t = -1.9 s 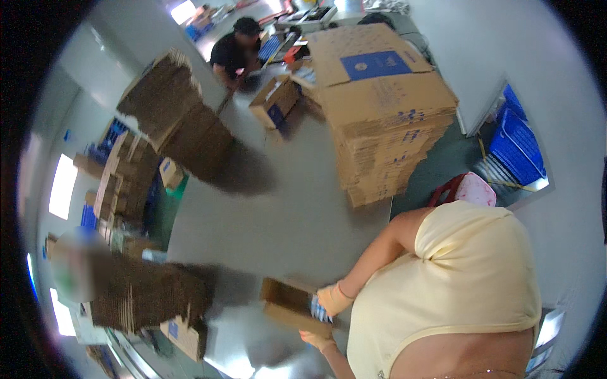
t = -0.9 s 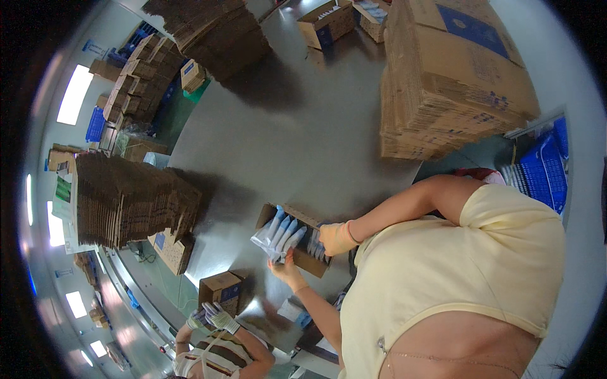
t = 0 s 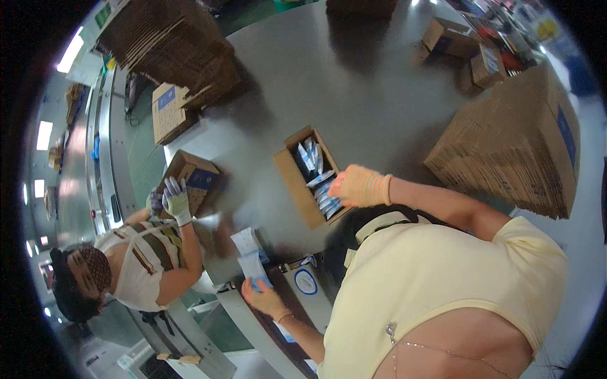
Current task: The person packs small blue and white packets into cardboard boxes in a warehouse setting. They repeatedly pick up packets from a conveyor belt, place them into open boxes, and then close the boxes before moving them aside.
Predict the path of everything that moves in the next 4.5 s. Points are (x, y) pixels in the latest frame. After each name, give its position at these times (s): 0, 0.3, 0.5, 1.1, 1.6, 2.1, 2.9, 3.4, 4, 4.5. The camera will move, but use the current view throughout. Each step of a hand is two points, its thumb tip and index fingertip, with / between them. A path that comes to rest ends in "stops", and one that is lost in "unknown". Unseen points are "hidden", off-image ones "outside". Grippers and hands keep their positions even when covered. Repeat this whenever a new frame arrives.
open cardboard box: (309, 177) (309, 177) (309, 177) (314, 182) (325, 194) (330, 195) (335, 179) (338, 182) (344, 192) (354, 194)
bunch of blue and white packets: (311, 159) (308, 161) (311, 163) (318, 176) (322, 185) hidden hidden hidden hidden hidden
bunch of blue and white packets: (254, 270) (277, 308) (252, 257) (271, 223) (287, 168) (287, 182) (294, 197) (301, 206) (312, 162) (320, 170)
left hand: (261, 283)/(251, 279) (270, 300)/(257, 298) (242, 256)/(234, 256) (268, 228)/(249, 224) (289, 176)/(262, 164) (288, 186)/(282, 178) (299, 204)/(291, 191) (300, 211)/(287, 200) (319, 170)/(286, 157) (328, 170)/(307, 151)
right hand: (342, 204)/(335, 195) (330, 166)/(321, 157) (319, 154)/(312, 150) (327, 170)/(321, 166) (320, 179)/(316, 177) (322, 215)/(318, 207) (326, 175)/(322, 170) (326, 194)/(325, 189) (322, 204)/(323, 196) (313, 198)/(310, 192)

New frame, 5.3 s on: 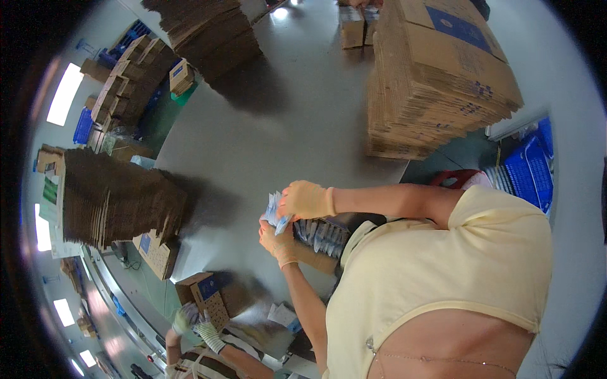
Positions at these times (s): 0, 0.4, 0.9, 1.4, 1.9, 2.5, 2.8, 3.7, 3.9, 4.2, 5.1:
open cardboard box: (315, 243) (315, 243) (315, 243) (315, 243) (302, 233) (283, 109) (279, 29) stops
cardboard box with blue label: (455, 40) (455, 40) (455, 40) (455, 40) (455, 40) (455, 40) (492, 38) (265, 169) (291, 233) (297, 226) (273, 223)
bunch of blue and white packets: (277, 212) (275, 216) (291, 211) (297, 217) (284, 211) hidden hidden hidden hidden hidden hidden
left hand: (290, 216)/(268, 215) (288, 215)/(265, 215) (299, 219)/(285, 213) (295, 217)/(287, 212) (324, 254)/(309, 252) (288, 126)/(277, 122) (389, 21)/(368, 14) (264, 219)/(272, 211) (273, 273)/(274, 269) (290, 255)/(289, 256) (289, 238)/(278, 238)
right hand: (294, 220)/(284, 216) (307, 196)/(304, 183) (285, 199)/(277, 196) (292, 210)/(285, 208) (293, 219)/(281, 217) (380, 199)/(364, 190) (491, 71)/(508, 72) (300, 229)/(300, 206) (329, 232)/(318, 225) (328, 224)/(316, 221) (328, 211)/(307, 187)

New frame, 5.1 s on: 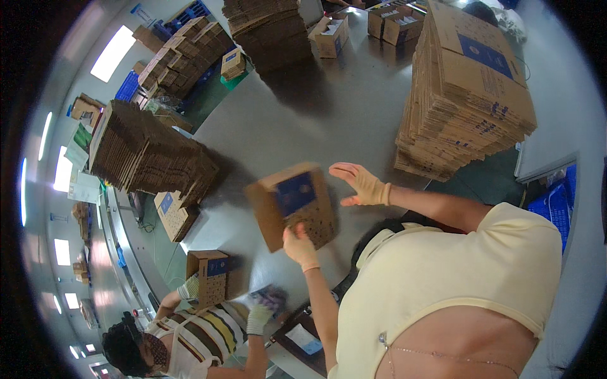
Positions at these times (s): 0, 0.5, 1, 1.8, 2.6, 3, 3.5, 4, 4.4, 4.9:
cardboard box with blue label: (292, 207) (310, 226) (307, 218) (312, 223) (319, 220) (315, 220) (306, 220) (299, 220) (304, 224) (304, 221)
bunch of blue and white packets: hidden (280, 303) (280, 303) (280, 303) (276, 304) (290, 265) (284, 249) (312, 229) (322, 232) (326, 229)
left hand: (304, 226)/(294, 223) (303, 234)/(303, 238) (305, 239)/(292, 240) (327, 275)/(321, 271) (280, 313)/(278, 317) (299, 271)/(282, 267) (293, 252)/(278, 249) (321, 237)/(306, 223) (308, 222)/(301, 208) (317, 232)/(314, 226)
right hand: (345, 206)/(332, 179) (353, 235)/(352, 232) (351, 238)/(352, 235) (353, 244)/(354, 238) (358, 244)/(358, 238) (355, 241)/(357, 236) (349, 243)/(352, 236) (343, 247)/(343, 242) stops

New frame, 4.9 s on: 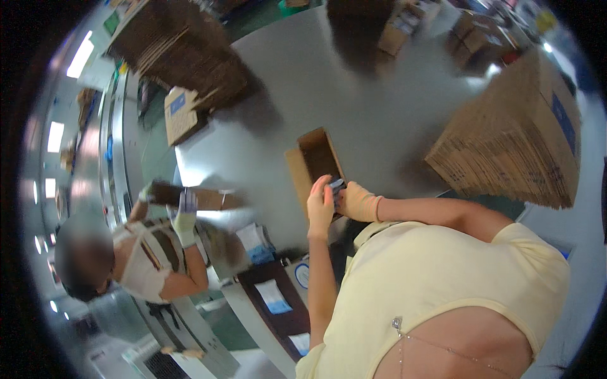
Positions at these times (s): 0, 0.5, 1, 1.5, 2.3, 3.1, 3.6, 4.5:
bunch of blue and white packets: (337, 189) (329, 199) stops
bunch of blue and white packets: (255, 244) (255, 244) (258, 237) (267, 190) (326, 177) stops
bunch of blue and white packets: hidden hidden hidden hidden hidden (278, 300) (255, 285) (272, 192)
left hand: (326, 189)/(325, 182) (280, 306)/(269, 306) (266, 234)/(255, 227) (278, 196)/(260, 185) (317, 161)/(308, 144) (285, 323)/(277, 321) (252, 286)/(253, 288) (281, 196)/(267, 189)

